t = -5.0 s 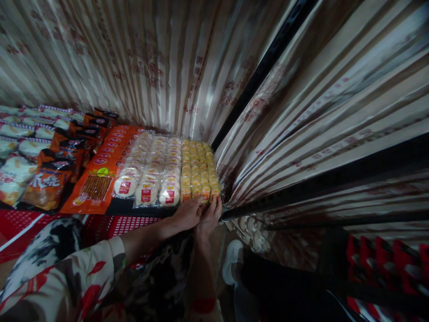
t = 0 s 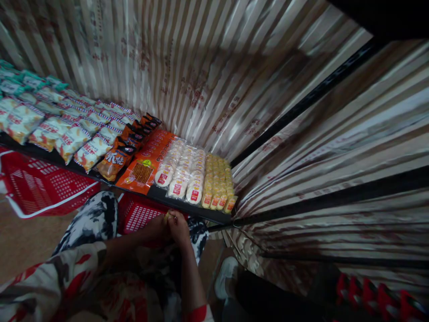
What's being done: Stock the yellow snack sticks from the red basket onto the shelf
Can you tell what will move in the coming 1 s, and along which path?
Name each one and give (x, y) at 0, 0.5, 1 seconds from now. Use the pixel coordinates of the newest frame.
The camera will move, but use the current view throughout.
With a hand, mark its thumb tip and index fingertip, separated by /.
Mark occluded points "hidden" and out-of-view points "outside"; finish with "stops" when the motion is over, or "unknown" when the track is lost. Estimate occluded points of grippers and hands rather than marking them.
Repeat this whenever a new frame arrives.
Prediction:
yellow snack stick packet: (168, 216) (178, 215) (193, 215)
right hand: (171, 218)/(168, 214) (182, 220)/(181, 212) (199, 222)/(194, 218)

